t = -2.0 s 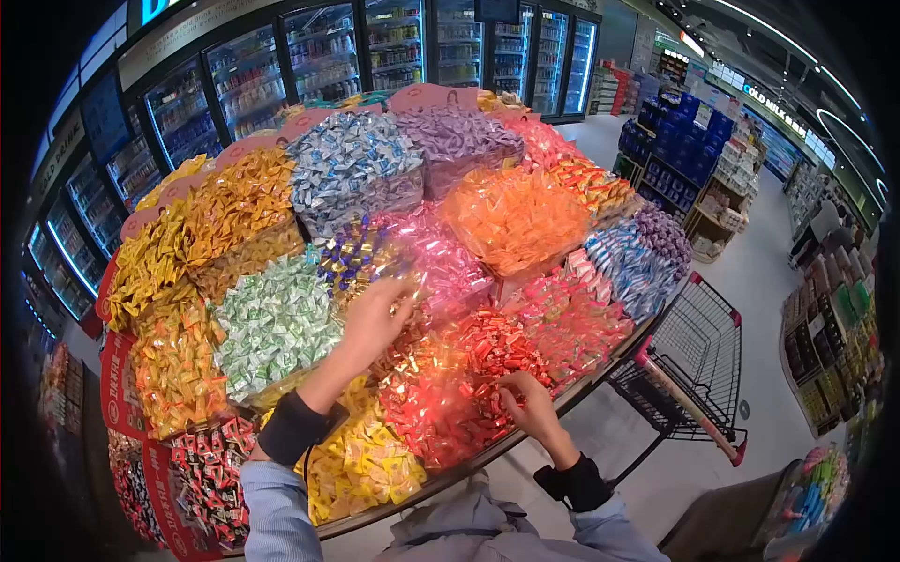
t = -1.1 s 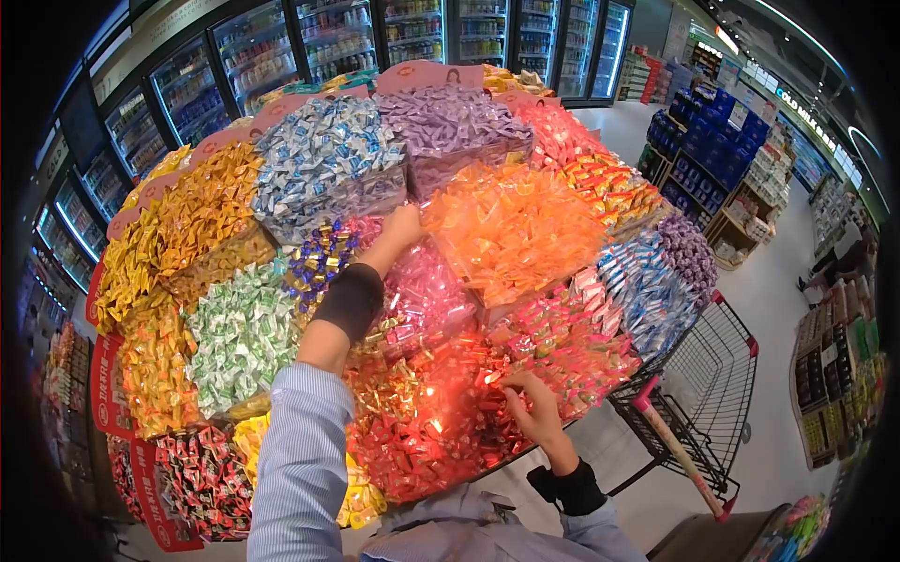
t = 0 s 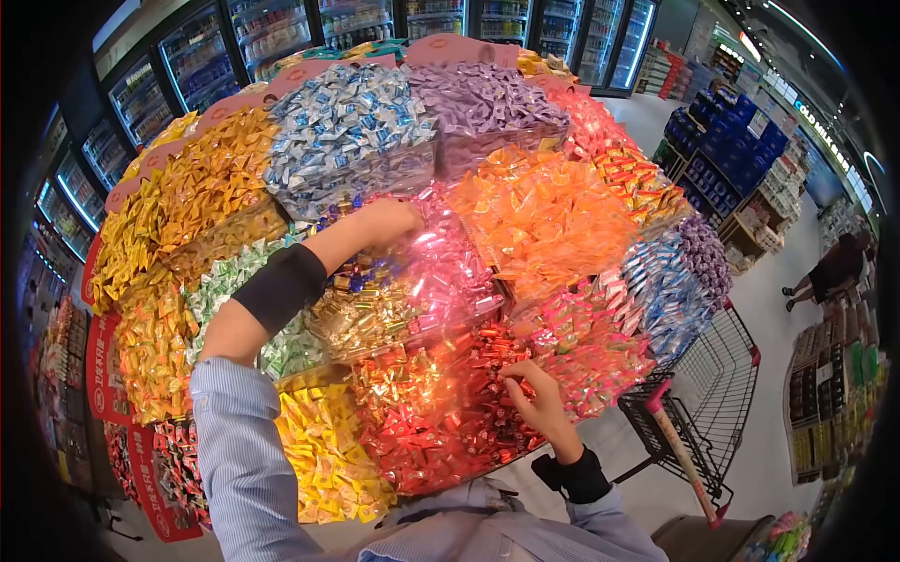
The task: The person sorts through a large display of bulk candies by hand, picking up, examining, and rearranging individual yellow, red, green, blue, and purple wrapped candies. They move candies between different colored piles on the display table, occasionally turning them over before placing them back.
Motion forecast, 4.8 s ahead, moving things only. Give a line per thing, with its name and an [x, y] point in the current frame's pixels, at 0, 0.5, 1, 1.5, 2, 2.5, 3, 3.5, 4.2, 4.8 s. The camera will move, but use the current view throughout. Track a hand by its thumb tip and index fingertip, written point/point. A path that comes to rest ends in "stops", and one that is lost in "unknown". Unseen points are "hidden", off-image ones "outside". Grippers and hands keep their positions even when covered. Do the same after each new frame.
red wrapped candy: hidden hidden hidden hidden hidden hidden hidden [343, 371] [309, 443] [280, 515]
left hand: [402, 243]/[410, 234] [451, 240]/[444, 225] [332, 430]/[327, 424] [310, 469]/[307, 459] [287, 489]/[286, 477] [255, 474]/[253, 466] [301, 425]/[302, 412] [334, 391]/[340, 384] [247, 503]/[253, 512] [261, 507]/[266, 514]
right hand: [509, 381]/[506, 372] [514, 389]/[510, 381] [496, 444]/[495, 436] [409, 493]/[414, 488] [343, 515]/[349, 513] [376, 521]/[381, 522] [357, 514]/[360, 509] [360, 515]/[362, 510] [316, 513]/[312, 503] [276, 528]/[288, 525]

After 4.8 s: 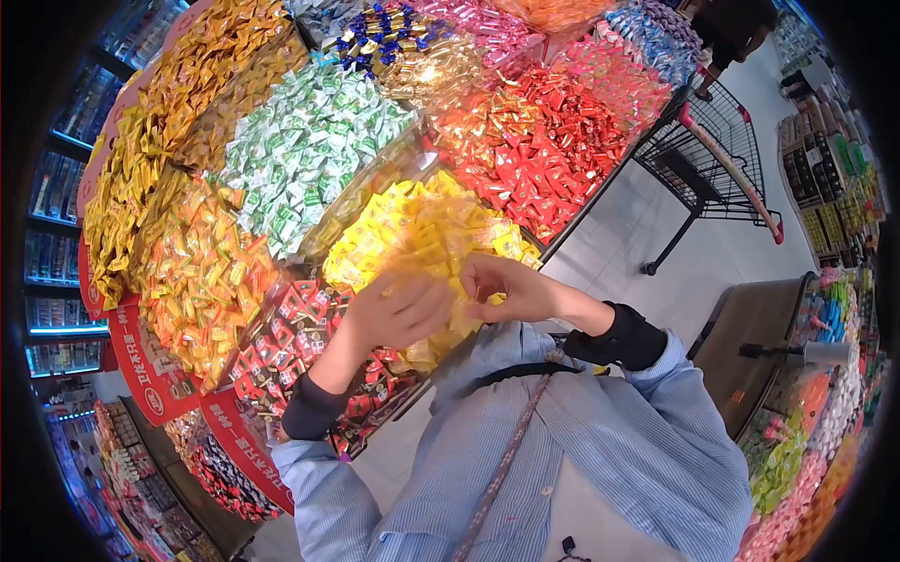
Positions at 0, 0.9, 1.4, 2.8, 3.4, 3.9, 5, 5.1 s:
red wrapped candy: [463, 285] [430, 135] hidden hidden hidden hidden hidden hidden
yellow wrapped candy: hidden hidden hidden [505, 217] [492, 199] [530, 247] hidden hidden
left hand: [432, 297]/[446, 298] [382, 214]/[389, 199] [418, 162]/[413, 155] [479, 232]/[482, 219] [477, 194]/[477, 187] [378, 189]/[377, 183] [384, 204]/[390, 193] [385, 202]/[393, 197]
right hand: [466, 312]/[478, 296] [438, 161]/[437, 158] [541, 215]/[538, 210] [528, 217]/[520, 211] [511, 216]/[512, 205] [549, 258]/[546, 250] [540, 243]/[538, 233] [537, 240]/[535, 229]

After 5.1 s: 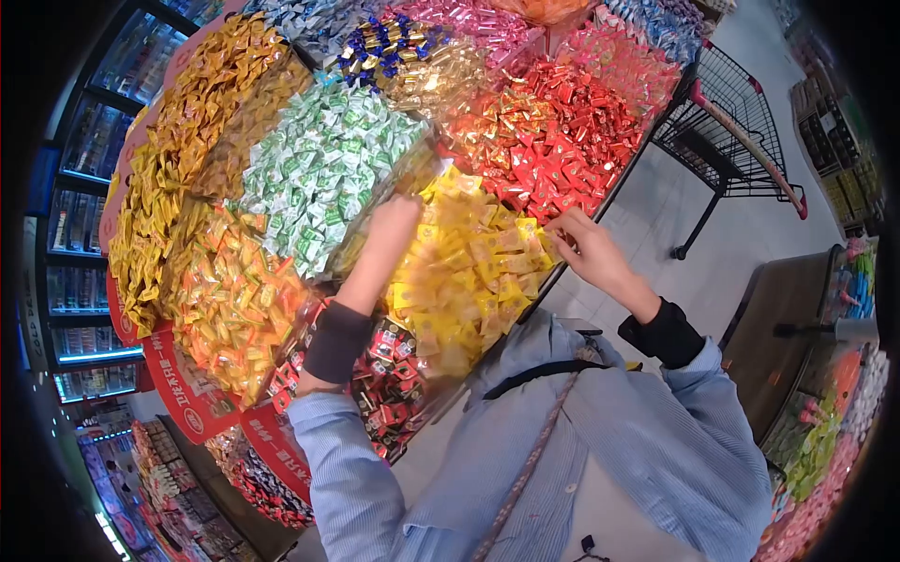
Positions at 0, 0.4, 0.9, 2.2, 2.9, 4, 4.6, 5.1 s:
yellow wrapped candy: hidden hidden hidden hidden hidden [454, 325] [483, 209] hidden
left hand: [405, 214]/[413, 208] [440, 189]/[449, 187] [418, 209]/[420, 206] [452, 188]/[461, 176] [376, 311]/[365, 302] [443, 355]/[439, 333] [418, 315]/[411, 299] [390, 310]/[387, 297]
right hand: [558, 239]/[555, 229] [573, 235]/[567, 226] [578, 231]/[573, 224] [586, 224]/[580, 219] [461, 255]/[460, 243] [461, 321]/[465, 313] [486, 224]/[492, 200] [434, 207]/[427, 192]

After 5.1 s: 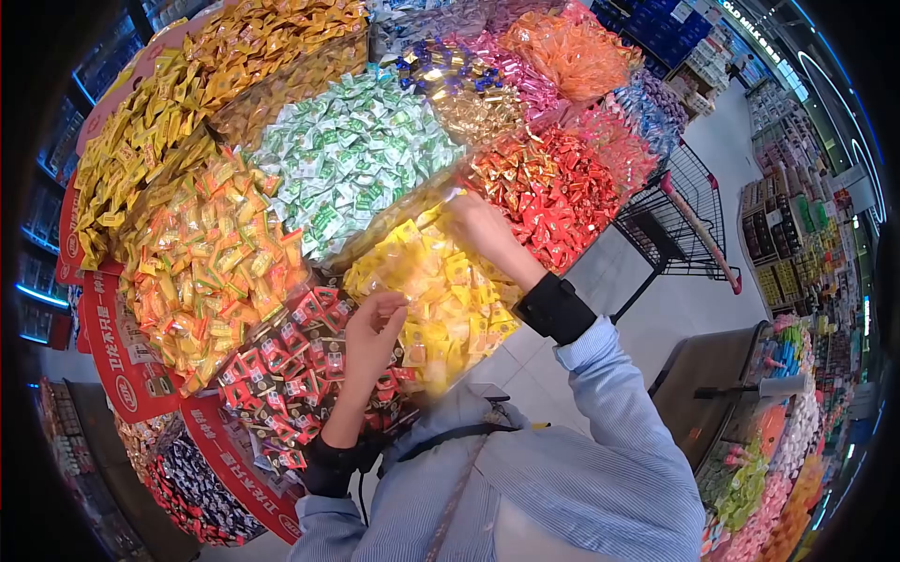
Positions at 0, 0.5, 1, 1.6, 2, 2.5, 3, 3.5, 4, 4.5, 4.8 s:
yellow wrapped candy: hidden hidden [466, 262] [501, 285] [499, 293] [472, 293] [439, 209] hidden hidden hidden hidden
left hand: [402, 310]/[400, 297] [406, 308]/[405, 297] [456, 276]/[448, 269] [499, 313]/[494, 305] [500, 319]/[494, 313] [475, 324]/[464, 313] [429, 329]/[425, 312] [399, 265]/[401, 255] [409, 240]/[413, 238] [448, 199]/[458, 188] [430, 228]/[439, 220]
right hand: [453, 225]/[451, 209] [439, 215]/[440, 203] [483, 283]/[492, 271] [509, 264]/[506, 265] [495, 269]/[499, 275] [474, 288]/[473, 276] [439, 210]/[449, 201] [457, 211]/[465, 197] [508, 282]/[506, 274] [526, 290]/[523, 286] [530, 292]/[528, 289]

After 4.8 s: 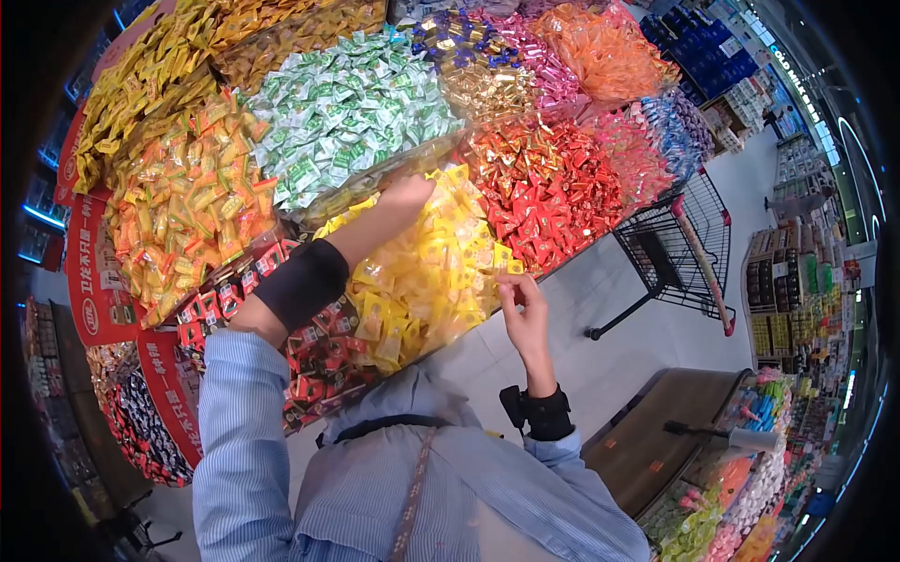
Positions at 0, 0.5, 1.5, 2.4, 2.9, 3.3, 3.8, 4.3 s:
left hand: [412, 199]/[424, 192] [401, 218]/[405, 209] [431, 184]/[435, 178] [421, 217]/[422, 208] [387, 214]/[391, 197] [353, 246]/[356, 222] [351, 248]/[357, 226] [374, 237]/[368, 233]

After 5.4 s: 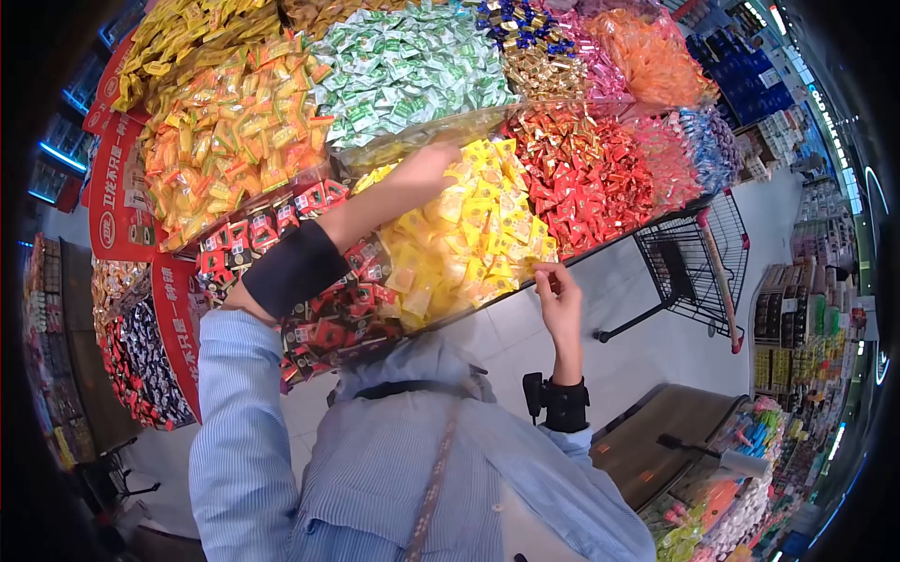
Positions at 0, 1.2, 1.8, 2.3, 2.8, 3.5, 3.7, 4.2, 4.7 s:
orange candy with red label: hidden hidden hidden [496, 287] [508, 275] [524, 281] [524, 283] [495, 287] [476, 260]
left hand: [456, 177]/[460, 157] [421, 219]/[412, 200] [365, 207]/[369, 201] [464, 311]/[479, 318] [497, 310]/[516, 301] [500, 283]/[492, 276] [501, 289]/[493, 282] [478, 290]/[471, 277] [473, 272]/[467, 245]
right hand: [538, 272]/[536, 268] [515, 269]/[510, 262] [527, 267]/[522, 261] [540, 256]/[534, 249] [510, 286]/[508, 264] [540, 277]/[524, 266] [541, 277]/[524, 266] [504, 278]/[496, 276] [495, 248]/[488, 242]

